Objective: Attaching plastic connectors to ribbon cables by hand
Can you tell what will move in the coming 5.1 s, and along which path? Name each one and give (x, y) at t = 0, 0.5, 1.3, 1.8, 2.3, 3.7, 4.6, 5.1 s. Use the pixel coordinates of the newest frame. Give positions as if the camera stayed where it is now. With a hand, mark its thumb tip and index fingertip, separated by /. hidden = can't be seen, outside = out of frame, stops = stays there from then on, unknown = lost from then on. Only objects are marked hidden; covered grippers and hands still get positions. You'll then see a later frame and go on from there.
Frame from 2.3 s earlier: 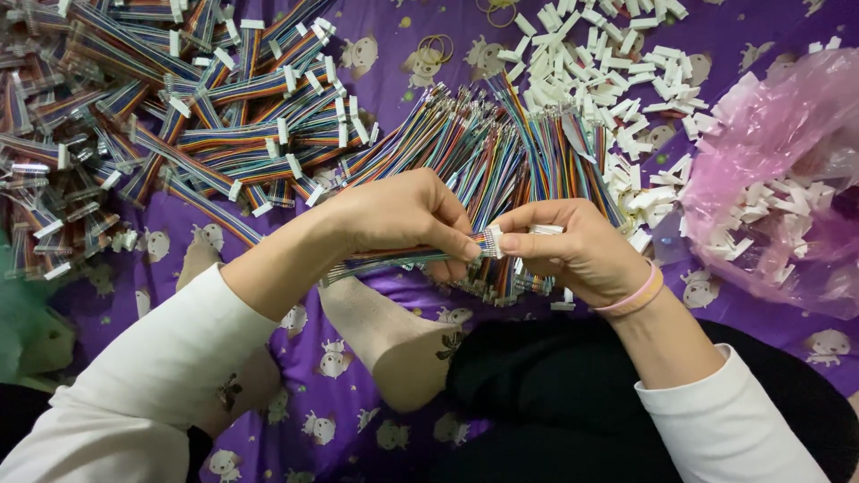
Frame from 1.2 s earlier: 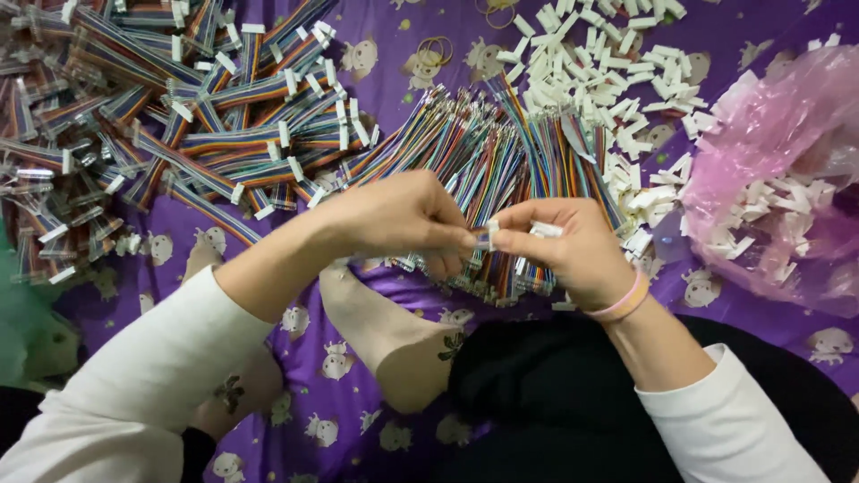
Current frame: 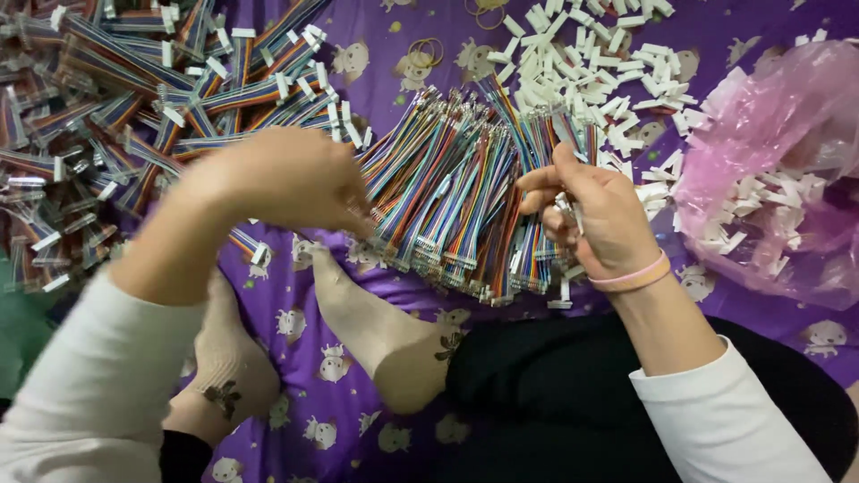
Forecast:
rainbow ribbon cable: (339, 221) (247, 219) stops
rainbow ribbon cable: hidden (476, 215) (486, 140) (458, 159) (456, 278) (456, 269) stops
handful of white plastic connectors: (569, 209) hidden hidden (534, 240) hidden (547, 240) (545, 245) (548, 247)
left hand: (372, 231)/(357, 226) (465, 231)/(438, 248) (505, 211)/(514, 219) (463, 123)/(478, 137) (516, 236)/(503, 249) (501, 240)/(486, 249) (491, 242)/(485, 244) (494, 238)/(489, 237)
right hand: (557, 145)/(523, 180) (470, 262)/(470, 269) (494, 234)/(496, 239) (483, 245)/(486, 249) (506, 197)/(494, 210) (516, 196)/(501, 216) (522, 189)/(484, 216) (524, 207)/(491, 219)

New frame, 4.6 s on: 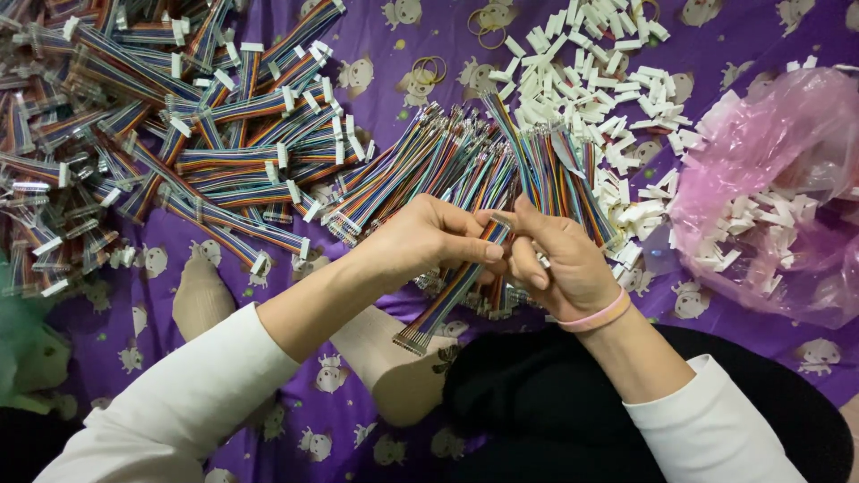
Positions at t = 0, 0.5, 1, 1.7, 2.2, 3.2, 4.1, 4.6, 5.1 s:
rainbow ribbon cable: (454, 287) (452, 283) (451, 283) (449, 285) (449, 289) (430, 266) (432, 264) (422, 268) (404, 268)
white plastic connector: hidden hidden hidden hidden hidden (505, 223) (503, 230) (499, 246) (492, 251)
left hand: (490, 256)/(484, 257) (493, 252)/(488, 251) (500, 251)/(489, 256) (488, 250)/(480, 252) (493, 256)/(486, 257) (492, 247)/(496, 249) (491, 246)/(498, 244) (485, 260)/(487, 262) (471, 271)/(473, 273)
right hand: (521, 204)/(484, 230) (522, 222)/(489, 233) (518, 229)/(486, 219) (513, 217)/(474, 208) (512, 205)/(471, 227) (512, 225)/(498, 198) (492, 237)/(479, 224) (495, 255)/(482, 238) (497, 255)/(482, 234)

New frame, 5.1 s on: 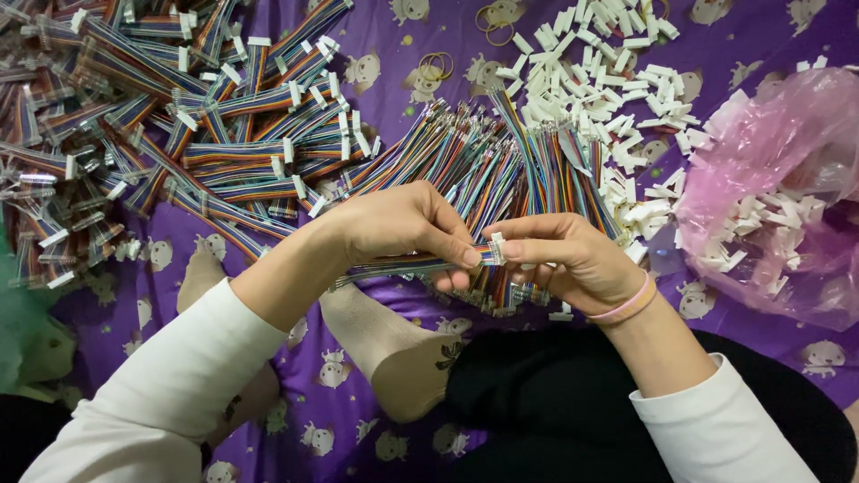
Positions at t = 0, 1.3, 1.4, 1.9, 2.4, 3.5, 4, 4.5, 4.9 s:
rainbow ribbon cable: (409, 264) (402, 266) (402, 264) (415, 261) (426, 271) (433, 263) (403, 275) (249, 265) (249, 265)
left hand: (477, 269)/(479, 270) (468, 262)/(465, 267) (468, 258)/(464, 265) (480, 251)/(476, 256) (470, 260)/(466, 277) (480, 232)/(468, 247) (469, 236)/(469, 240) (455, 280)/(437, 242) (438, 242)/(412, 234)
right hand: (503, 253)/(488, 231) (494, 254)/(484, 235) (492, 254)/(484, 234) (485, 245)/(485, 225) (481, 253)/(481, 234) (492, 232)/(490, 218) (485, 233)/(480, 222) (520, 204)/(515, 226) (488, 231)/(484, 253)

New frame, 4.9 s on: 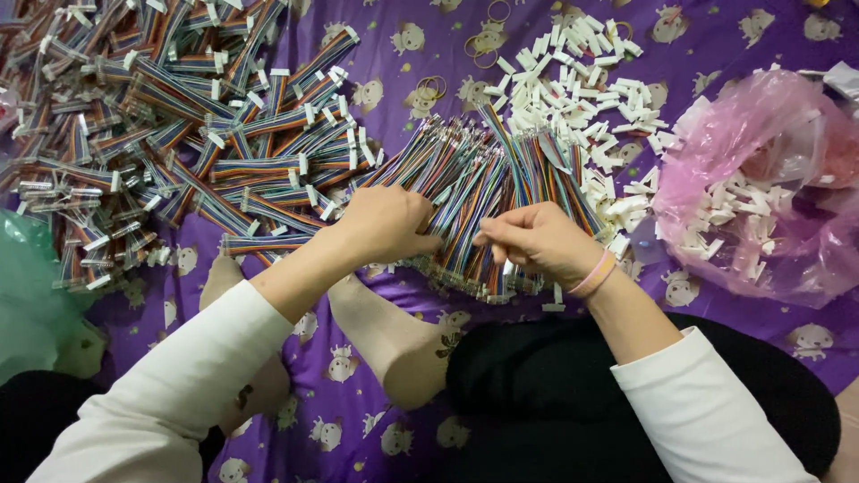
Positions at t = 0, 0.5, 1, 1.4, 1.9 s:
rainbow ribbon cable: hidden hidden (475, 205) (482, 158) (475, 141)
handful of white plastic connectors: hidden hidden (519, 270) (540, 252) hidden
left hand: (435, 237)/(412, 232) (435, 248)/(410, 231) (476, 240)/(467, 244) (458, 171)/(471, 186) (493, 197)/(510, 199)
right hand: (478, 223)/(476, 245) (485, 217)/(483, 239) (469, 232)/(461, 249) (499, 233)/(495, 253) (490, 224)/(513, 245)

